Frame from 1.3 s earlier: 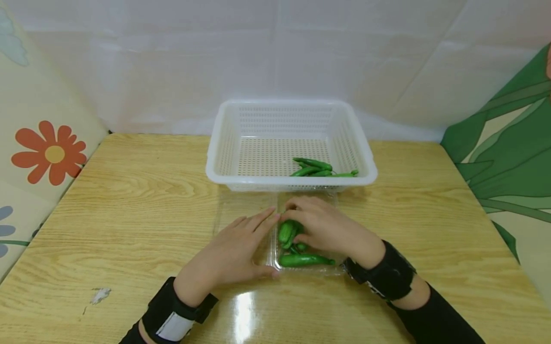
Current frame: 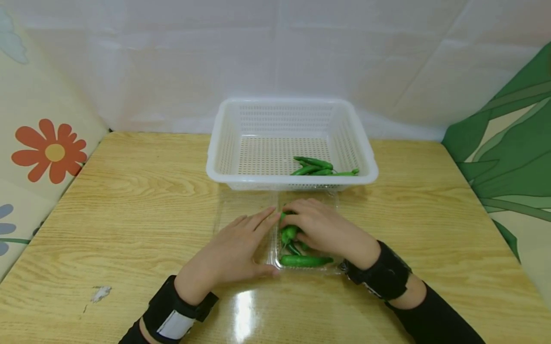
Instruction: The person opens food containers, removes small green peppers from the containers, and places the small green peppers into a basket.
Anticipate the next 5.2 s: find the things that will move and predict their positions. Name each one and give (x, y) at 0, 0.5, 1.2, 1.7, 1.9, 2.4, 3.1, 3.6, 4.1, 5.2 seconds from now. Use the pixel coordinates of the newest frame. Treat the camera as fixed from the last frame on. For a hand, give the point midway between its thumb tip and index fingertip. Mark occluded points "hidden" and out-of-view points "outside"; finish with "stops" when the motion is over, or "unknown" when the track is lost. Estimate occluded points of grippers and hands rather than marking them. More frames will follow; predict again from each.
bunch of small green peppers: (291, 232) (292, 228) (296, 219) (299, 213) (302, 210) (306, 202) (319, 179) (326, 171) (331, 167) (336, 163)
right hand: (299, 233) (300, 232) (302, 223) (304, 218) (307, 216) (311, 206) (327, 180) (335, 172) (340, 169) (345, 165)

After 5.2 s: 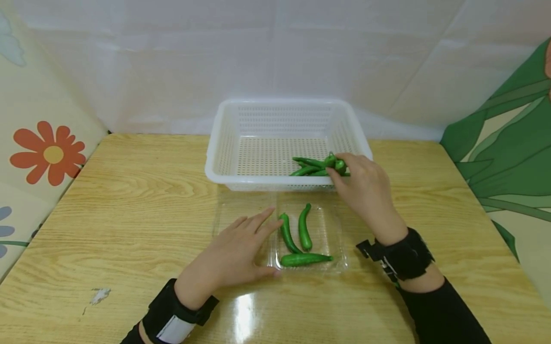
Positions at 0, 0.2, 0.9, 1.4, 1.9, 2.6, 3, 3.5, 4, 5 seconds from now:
bunch of small green peppers: (335, 163) (336, 163) (333, 165) (322, 168) (315, 167) stops
right hand: (344, 165) (345, 164) (342, 164) (341, 165) (337, 166) (327, 177) (317, 193) (307, 211) (309, 219) (308, 222)

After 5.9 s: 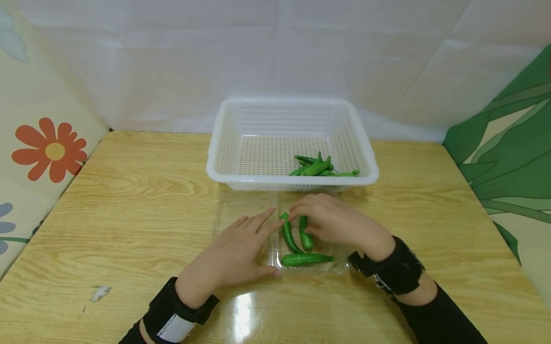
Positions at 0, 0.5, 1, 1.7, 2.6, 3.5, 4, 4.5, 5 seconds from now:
small green pepper: (304, 229) (304, 231) (304, 230) (305, 230) (306, 227) (304, 213) (304, 212) (305, 218) (308, 215)
small green pepper: (307, 259) (307, 259) (307, 259) (307, 259) (303, 252) (297, 246) (294, 244) stops
right hand: (310, 226) (313, 225) (313, 227) (315, 227) (317, 224) (316, 212) (317, 209) (318, 215) (320, 213)

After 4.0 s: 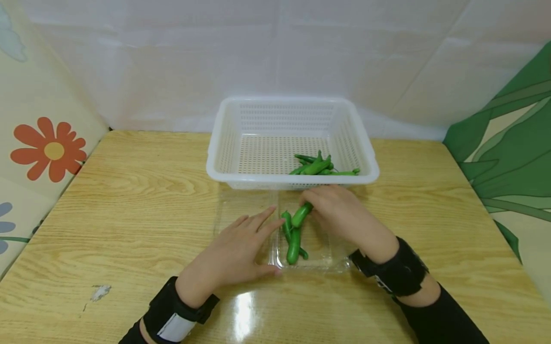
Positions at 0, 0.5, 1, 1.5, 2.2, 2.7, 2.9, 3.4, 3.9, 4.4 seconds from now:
small green pepper: (304, 211) (305, 217) (308, 214) (312, 207) (310, 198) (312, 188) (313, 182) (314, 176) (315, 173) (319, 169)
right hand: (317, 208) (318, 214) (320, 213) (324, 207) (322, 196) (327, 186) (327, 181) (328, 175) (330, 173) (333, 170)

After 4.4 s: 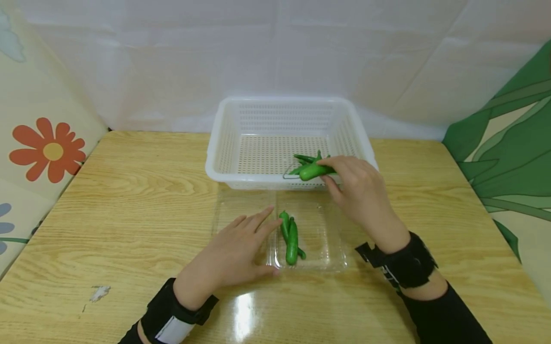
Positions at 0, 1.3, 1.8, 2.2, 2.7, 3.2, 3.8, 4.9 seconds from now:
small green pepper: (319, 169) (324, 165) (329, 162) (329, 164) (329, 167) stops
right hand: (333, 170) (341, 164) (345, 162) (345, 163) (345, 163) (346, 163) (334, 172) (313, 225)

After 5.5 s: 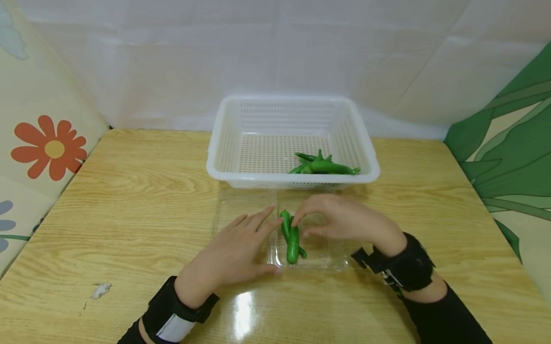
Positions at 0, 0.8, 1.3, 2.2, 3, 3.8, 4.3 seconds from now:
small green pepper: (294, 241) (294, 241) (294, 241) (294, 241) (298, 235) (298, 225) (296, 212)
right hand: (310, 232) (306, 238) (303, 241) (304, 247) (309, 241) (309, 231) (307, 215)

